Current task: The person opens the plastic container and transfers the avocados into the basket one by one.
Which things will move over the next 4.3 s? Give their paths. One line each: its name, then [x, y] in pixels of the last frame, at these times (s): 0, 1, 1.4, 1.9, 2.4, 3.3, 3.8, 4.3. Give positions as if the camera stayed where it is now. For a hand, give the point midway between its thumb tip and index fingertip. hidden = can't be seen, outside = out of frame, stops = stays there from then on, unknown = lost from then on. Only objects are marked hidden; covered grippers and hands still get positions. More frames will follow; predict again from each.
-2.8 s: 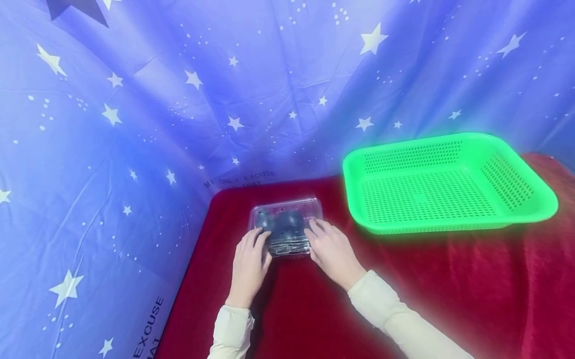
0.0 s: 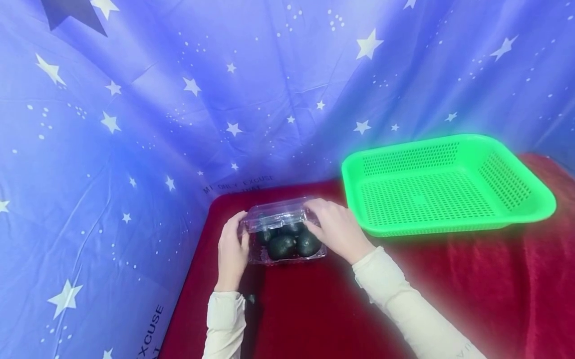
right hand: [312, 214] [311, 204] [312, 199] [313, 197] [312, 197] [307, 215] [307, 234] [308, 243]

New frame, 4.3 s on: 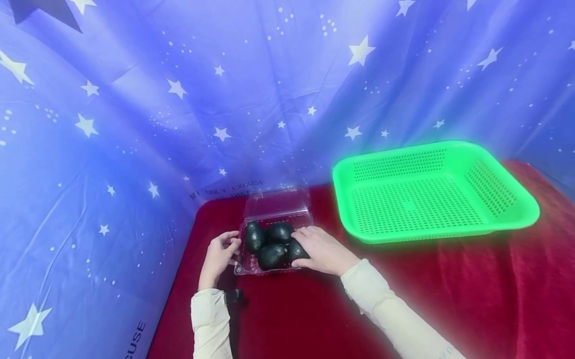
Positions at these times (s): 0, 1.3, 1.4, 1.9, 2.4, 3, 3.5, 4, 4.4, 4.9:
dark green avocado: [298, 251] [293, 251] [293, 251] [293, 246] [294, 245] [299, 244] [304, 237] [317, 230] [329, 222] [340, 214]
right hand: [300, 252] [295, 252] [295, 254] [296, 250] [296, 246] [300, 247] [305, 238] [316, 229] [328, 220] [339, 212]

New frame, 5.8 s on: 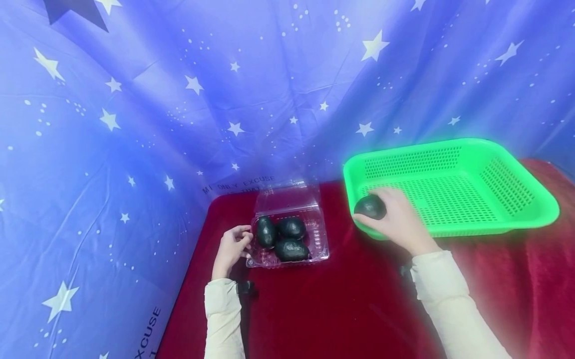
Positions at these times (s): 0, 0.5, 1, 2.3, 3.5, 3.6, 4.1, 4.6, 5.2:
dark green avocado: [370, 207] [377, 210] [377, 210] [376, 216] [382, 218] stops
right hand: [369, 205] [378, 208] [378, 208] [384, 209] [337, 212] [333, 214] [317, 229] [306, 238] [296, 248]

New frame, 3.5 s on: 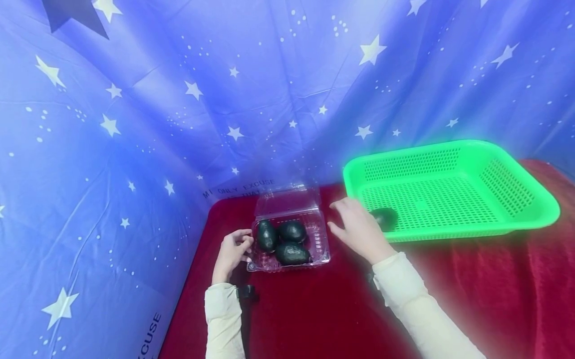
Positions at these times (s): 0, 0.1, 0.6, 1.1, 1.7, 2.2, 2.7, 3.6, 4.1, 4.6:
dark green avocado: [292, 254] [292, 254] [292, 254] [292, 254] [290, 254] [289, 254] [290, 254] [290, 250] [291, 245] [296, 237]
right hand: [338, 215] [333, 217] [317, 232] [307, 241] [297, 251] [297, 253] [296, 253] [296, 250] [294, 246] [301, 238]

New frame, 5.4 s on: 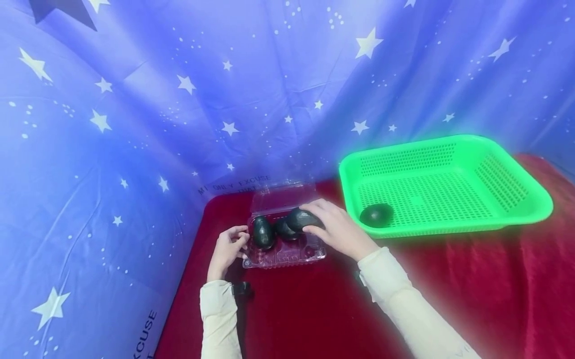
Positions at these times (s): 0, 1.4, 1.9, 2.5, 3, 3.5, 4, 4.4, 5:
dark green avocado: [305, 220] [339, 196] [350, 194] [358, 191] [365, 191] [368, 196] stops
right hand: [309, 219] [345, 195] [356, 191] [365, 189] [372, 189] [373, 193] [374, 195] [373, 195] [377, 201]

